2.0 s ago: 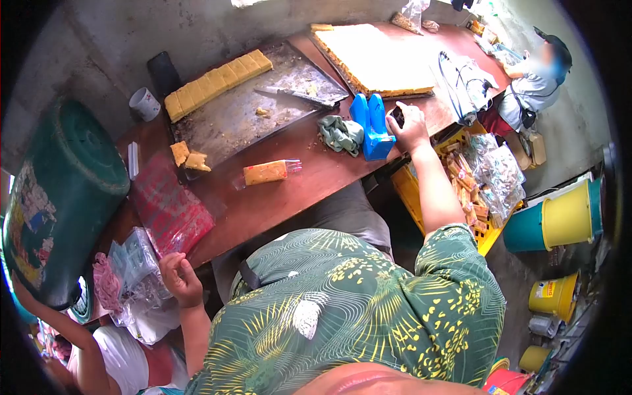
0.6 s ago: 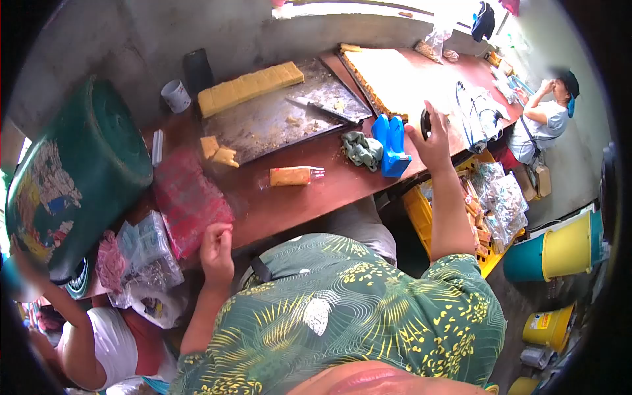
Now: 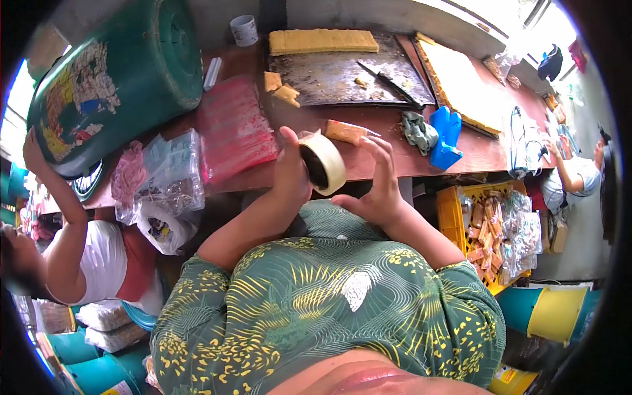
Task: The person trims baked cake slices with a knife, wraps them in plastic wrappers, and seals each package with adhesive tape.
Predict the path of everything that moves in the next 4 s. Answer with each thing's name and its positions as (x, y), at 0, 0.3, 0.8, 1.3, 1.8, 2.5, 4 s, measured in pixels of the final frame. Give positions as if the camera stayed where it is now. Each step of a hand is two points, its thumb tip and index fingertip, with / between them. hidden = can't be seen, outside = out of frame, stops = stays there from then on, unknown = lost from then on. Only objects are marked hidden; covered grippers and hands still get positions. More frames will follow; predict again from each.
roll of clear adhesive tape: (322, 163) (324, 171) (329, 182) (353, 174) (456, 122) stops
left hand: (274, 131)/(321, 137) (289, 150)/(316, 152) (302, 151)/(320, 168) (320, 147)/(340, 153) (331, 160)/(325, 160) (333, 161)/(327, 161) (326, 162)/(322, 161)
right hand: (329, 202)/(350, 146) (324, 195)/(348, 180) (344, 192)/(347, 166) (372, 169)/(369, 166) (467, 119)/(465, 117) (459, 150)/(461, 148) (352, 133)/(356, 123)

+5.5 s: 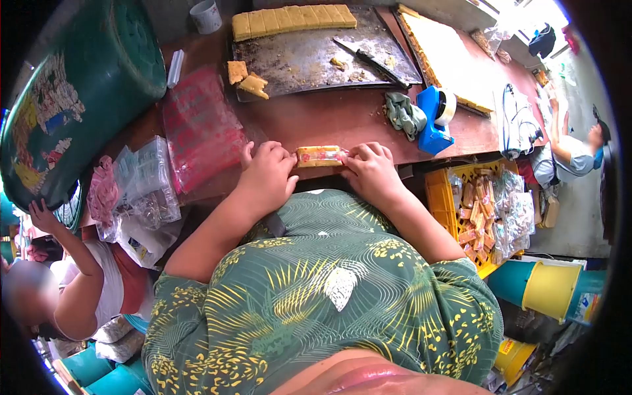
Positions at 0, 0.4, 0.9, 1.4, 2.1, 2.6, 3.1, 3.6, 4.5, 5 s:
cake slice in clear wrapper: (319, 156) (321, 149) (339, 151) (341, 155) (339, 159) (341, 159) (351, 156) (347, 155) (398, 170) hidden
left hand: (291, 172)/(294, 164) (304, 161)/(296, 142) (331, 156)/(334, 132) (340, 179)/(338, 130) (343, 174)/(335, 133) (326, 163)/(336, 135) (334, 164)/(333, 143) (339, 168)/(334, 146) (325, 164)/(319, 154) (199, 60)/(184, 60)
right hand: (353, 166)/(344, 162) (339, 172)/(341, 155) (344, 178)/(339, 172) (461, 128)/(458, 126) (390, 165)/(390, 164) (346, 147)/(356, 131) (449, 123)/(443, 127) (419, 153)/(417, 157) (404, 188)/(415, 175) (360, 157)/(363, 152)

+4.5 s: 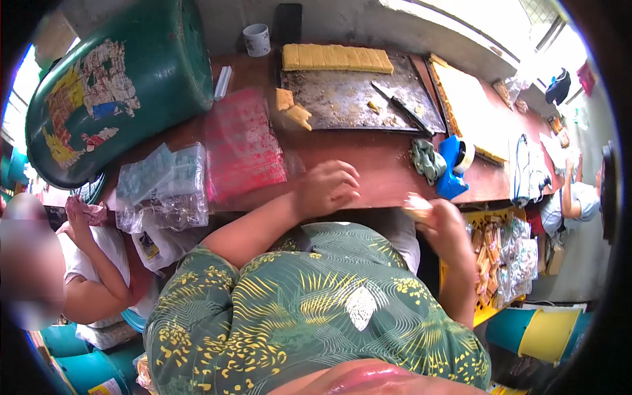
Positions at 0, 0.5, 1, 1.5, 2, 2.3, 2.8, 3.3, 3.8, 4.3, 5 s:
small white packet bundle: (223, 82) (224, 75) (237, 59) (194, 137) (190, 130) stops
square cake trimming: (284, 99) (284, 99) (284, 99) (284, 99) (284, 99) (284, 99) (284, 99) (307, 100) (308, 109) (204, 126) (234, 101)
ragged cake trimming: (299, 117) (299, 117) (299, 117) (299, 117) (299, 117) (299, 117) (299, 117) (299, 117) (305, 123) (209, 141) (239, 116)
left hand: (356, 196)/(352, 188) (246, 80)/(230, 77) (251, 76)/(240, 71) (200, 166)/(188, 153) (248, 94)/(237, 88) (252, 113)/(242, 99) (282, 95)/(270, 82) (306, 103)/(305, 93) (307, 116)/(307, 95) (204, 131)/(197, 118) (232, 106)/(225, 96)
right hand: (421, 226)/(432, 215) (386, 194)/(389, 190) (378, 188)/(381, 186) stops

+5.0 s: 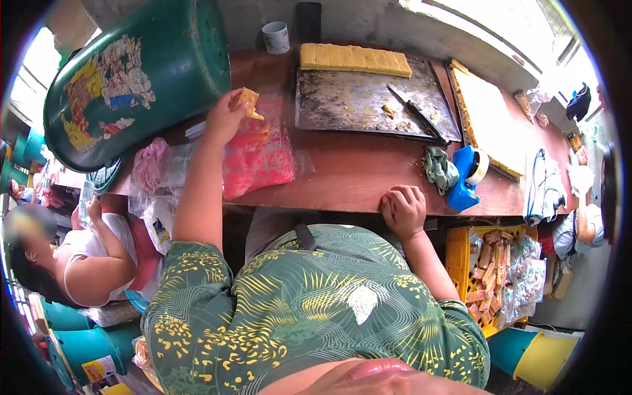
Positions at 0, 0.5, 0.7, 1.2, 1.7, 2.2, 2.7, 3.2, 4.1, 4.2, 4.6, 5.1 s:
square cake trimming: (248, 98) (267, 69) (268, 75) stops
ragged cake trimming: (253, 113) (273, 80) (272, 83) stops
row of sliced yellow cake: (338, 57) (338, 57) (338, 57) (338, 57) (338, 57) (322, 61) (327, 68) stops
yellow cake slice: hidden hidden hidden hidden hidden hidden (393, 53) (393, 53) (408, 60) stops
yellow cake slice: hidden hidden hidden hidden hidden hidden hidden (385, 75) (385, 75) (385, 75) (384, 71) (374, 61)
yellow cake slice: hidden hidden hidden hidden hidden hidden hidden (375, 77) (375, 77) (375, 77) (372, 73) (368, 66)
left hand: (246, 102)/(240, 92) (267, 69)/(259, 65) (261, 71)/(250, 65) (376, 135)/(380, 126) (378, 147)/(384, 134) (378, 155)/(380, 137) (379, 154)/(385, 139) stops
right hand: (387, 198)/(389, 195) (387, 198)/(391, 196) (388, 198)/(390, 196) (396, 168)/(395, 161) (346, 65)/(348, 58) (304, 47)/(312, 48) (327, 40)/(328, 38) (379, 39)/(388, 43) (412, 63)/(417, 63) (398, 67)/(408, 76) (396, 62)/(401, 67) (412, 64)/(405, 61)

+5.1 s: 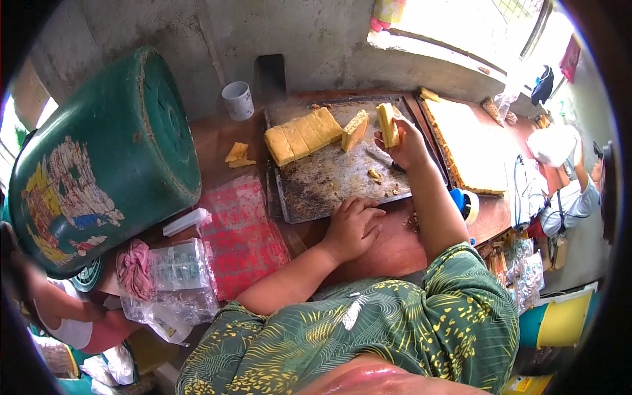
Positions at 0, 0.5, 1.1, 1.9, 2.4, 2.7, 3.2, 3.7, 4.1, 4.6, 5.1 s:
yellow cake slice: (387, 125) (346, 186) (343, 179) (346, 181) (345, 181) (356, 188) (355, 192) (320, 179) (307, 181) (306, 173) (312, 175)
yellow cake slice: (357, 124) (357, 124) (357, 124) (357, 124) (357, 124) (357, 124) (357, 124) (354, 131) (359, 141) (367, 154) (389, 199)
left hand: (378, 228)/(380, 212) (340, 184)/(345, 178) (334, 183)/(334, 175) (339, 186)/(338, 176) (339, 186)/(338, 176) (354, 194)/(349, 179) (359, 200)/(352, 182) (308, 179)/(298, 162) (291, 174)/(292, 165) (305, 168)/(297, 158) (369, 214)/(357, 184)
right hand: (394, 118)/(385, 113) (354, 180)/(347, 163) (363, 203)/(377, 163) (355, 209)/(369, 169) (355, 211)/(366, 171) (369, 193)/(368, 177) (363, 198)/(365, 191) (367, 143)/(357, 119) (364, 141)/(363, 131) (361, 162)/(359, 149) (391, 205)/(385, 185)

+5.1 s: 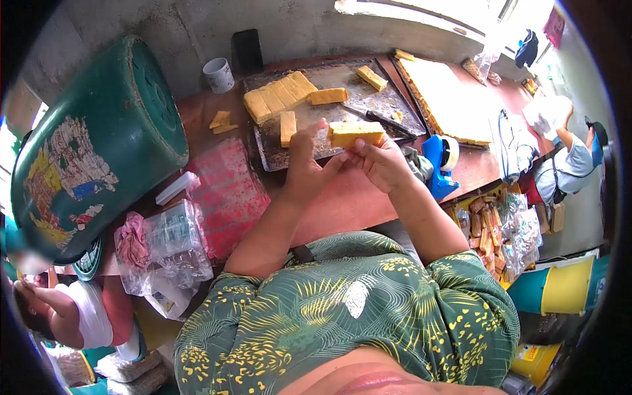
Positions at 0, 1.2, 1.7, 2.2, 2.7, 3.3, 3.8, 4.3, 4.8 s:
yellow cake slice: (355, 134) (374, 181) (376, 176) (347, 174) (308, 175) (323, 199) (393, 165) (387, 164) (387, 165)
left hand: (340, 152)/(324, 125) (251, 204)/(230, 185) (252, 205)/(229, 186) (252, 203)/(230, 184) (251, 204)/(231, 184) (236, 198)/(231, 201) (240, 205)/(237, 207) (237, 197)/(237, 199) (242, 206)/(235, 199)
right hand: (359, 142)/(353, 125) (371, 188)/(383, 165) (373, 182)/(387, 162) (347, 178)/(358, 157) (308, 181)/(313, 159) (332, 203)/(323, 179) (401, 168)/(396, 151) (398, 166)/(389, 152) (396, 167)/(388, 152)

